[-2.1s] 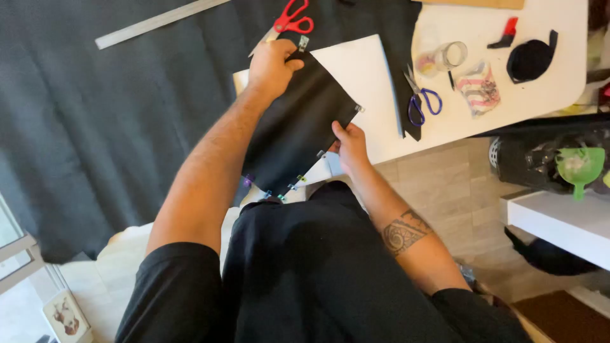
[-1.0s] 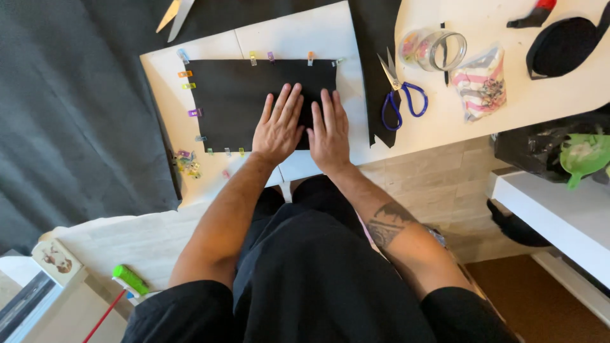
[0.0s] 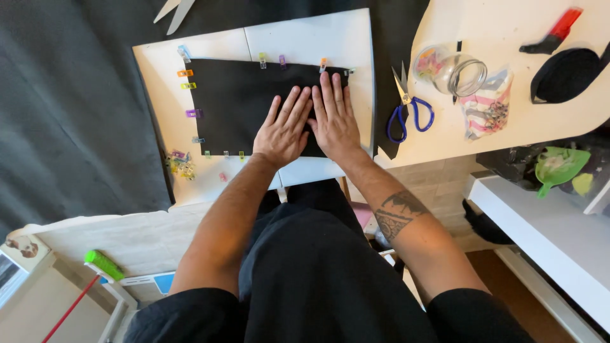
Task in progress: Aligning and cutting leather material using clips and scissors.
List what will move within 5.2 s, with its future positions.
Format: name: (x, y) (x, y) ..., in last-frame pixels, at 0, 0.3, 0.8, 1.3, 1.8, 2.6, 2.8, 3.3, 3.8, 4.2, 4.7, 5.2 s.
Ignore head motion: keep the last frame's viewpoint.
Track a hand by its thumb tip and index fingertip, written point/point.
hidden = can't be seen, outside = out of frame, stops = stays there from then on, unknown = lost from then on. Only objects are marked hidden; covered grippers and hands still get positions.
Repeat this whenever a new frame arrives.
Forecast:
purple sewing clip: (282, 60) (282, 60) (282, 60) (282, 60) (284, 62) (295, 29) stops
yellow-green sewing clip: (262, 60) (262, 60) (262, 60) (262, 60) (262, 60) (262, 60) (262, 58) (269, 32) stops
orange sewing clip: (323, 64) (323, 64) (323, 64) (323, 64) (323, 64) (323, 64) (323, 64) (323, 64) (323, 64) (322, 68) (335, 35) (333, 36)
left hand: (307, 134)/(312, 99) (308, 135)/(312, 100) (278, 128)/(277, 86) (277, 129)/(277, 87) (277, 128)/(277, 86) stops
right hand: (308, 118)/(313, 86) (309, 119)/(313, 86) (304, 118)/(309, 88) (300, 118)/(307, 89) (285, 56)/(283, 59) (301, 18)/(303, 23) (262, 53)/(263, 46) (279, 28)/(277, 22) (277, 99)/(272, 72) (320, 60)/(317, 61) (337, 37)/(329, 26) (271, 117)/(295, 76)

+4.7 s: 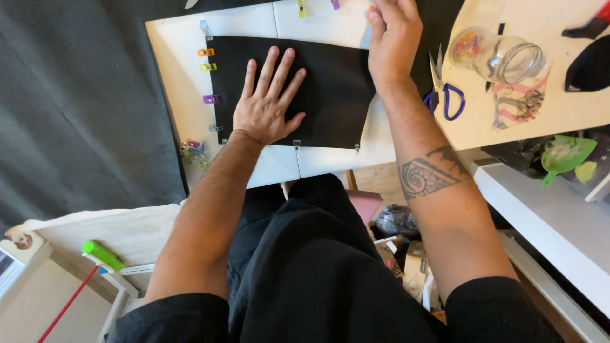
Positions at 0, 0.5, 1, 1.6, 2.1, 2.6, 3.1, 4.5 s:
mint green sewing clip: (383, 54) (383, 54) (384, 54) (394, 16) (392, 19) (392, 19) hidden (289, 12)
left hand: (304, 116)/(306, 68) (304, 111)/(303, 66) (303, 115)/(305, 67) (304, 114)/(304, 67) (315, 120)/(305, 66) (311, 119)/(304, 66) (310, 120)/(305, 65) (303, 106)/(296, 58)
right hand: (377, 14)/(370, 1) (298, 104)/(326, 58) (392, 51)/(393, 42) (420, 30)/(409, 0) (306, 98)/(348, 63) (298, 130)/(328, 87) (300, 132)/(329, 88) (283, 7)/(285, 6)

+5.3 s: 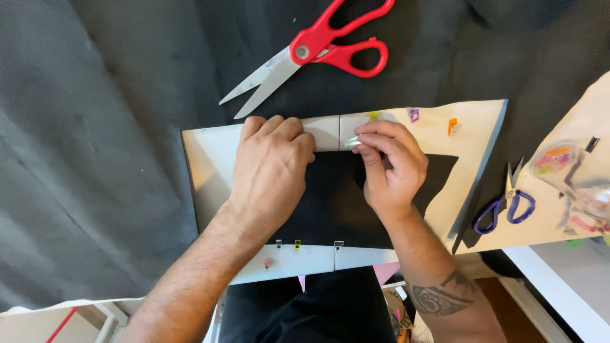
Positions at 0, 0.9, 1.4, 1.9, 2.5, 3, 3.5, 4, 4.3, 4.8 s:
black leather piece: (338, 195) (340, 211) (346, 232) outside (144, 187) (158, 170) (170, 174) (170, 173) (171, 176) (142, 167)
mint green sewing clip: (354, 142) (320, 192) (309, 235) outside (192, 242) stops
left hand: (319, 150)/(305, 154) (299, 183)/(293, 203) (303, 231)/(300, 227) outside (157, 280)/(160, 276) (226, 208)/(253, 182) (238, 211)/(265, 186) (215, 230)/(234, 196) (82, 183)/(29, 160) (55, 202)/(19, 194)
right hand: (358, 141)/(359, 138) (361, 190)/(365, 159) (393, 224)/(403, 225) outside (234, 246)/(231, 243) (250, 266)/(253, 258) (270, 287)/(270, 277) (275, 298)/(273, 294) (275, 301)/(272, 297) (247, 296)/(246, 289)

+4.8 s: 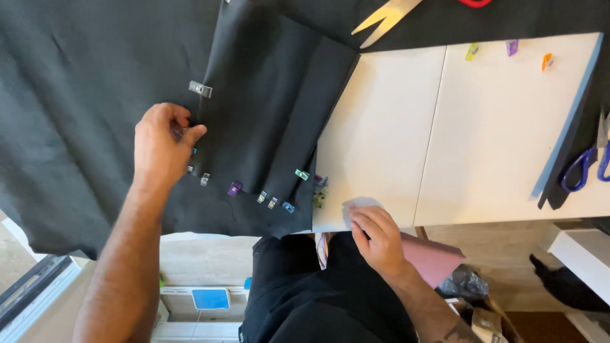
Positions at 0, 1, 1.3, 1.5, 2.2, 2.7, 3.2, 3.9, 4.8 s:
black leather piece: (267, 105) (272, 97) (260, 92) (262, 92) (263, 90) (270, 87) (270, 92) (277, 95) (276, 92)
left hand: (202, 127)/(184, 114) (228, 18)/outside (245, 25)/outside (246, 20)/(233, 12) (221, 1)/(208, 2) (222, 3)/(210, 3) (232, 7)/(213, 16) (241, 59)/(228, 66) (230, 85)/(221, 91)
right hand: (350, 220)/(349, 214) (314, 109)/(321, 81) (305, 36)/(307, 21) outside (233, 101)/(222, 38) (280, 69)/(293, 35) (337, 41)/(340, 39) (348, 45)/(348, 43) (348, 43)/(343, 29)

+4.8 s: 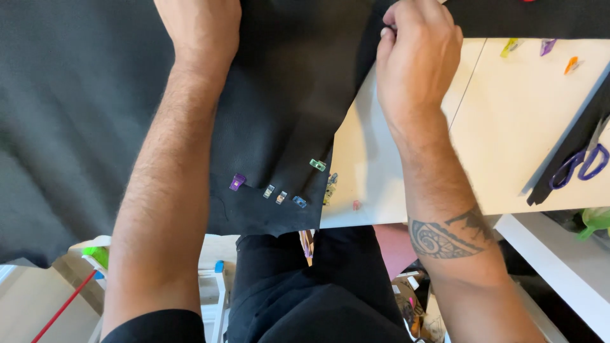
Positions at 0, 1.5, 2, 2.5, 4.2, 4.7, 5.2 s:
black leather piece: (286, 81) (264, 93) (260, 77) (276, 79) (262, 85) (273, 91) (283, 97)
left hand: (231, 67)/(218, 74) (249, 1)/outside (266, 21)/outside (288, 30)/outside (330, 59)/outside (314, 84)/(315, 61) (171, 170)/(129, 164)
right hand: (388, 38)/(389, 22) (247, 65)/outside unknown

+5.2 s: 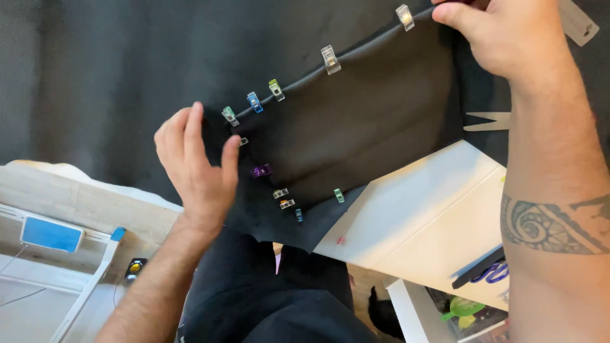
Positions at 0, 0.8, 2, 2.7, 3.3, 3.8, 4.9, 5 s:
black leather piece: (353, 119) (335, 84) (318, 86) (324, 88) (357, 100) (345, 94) (369, 107) (371, 108)
purple sewing clip: (525, 187) (525, 187) (525, 187) (525, 187) (525, 187) (559, 194) (497, 79) (489, 64)
right hand: (437, 9)/(443, 0) (473, 28)/(465, 19) (396, 90)/(440, 40) (433, 98)/(448, 69) (526, 197)/(542, 190) (553, 188)/(558, 197) unknown

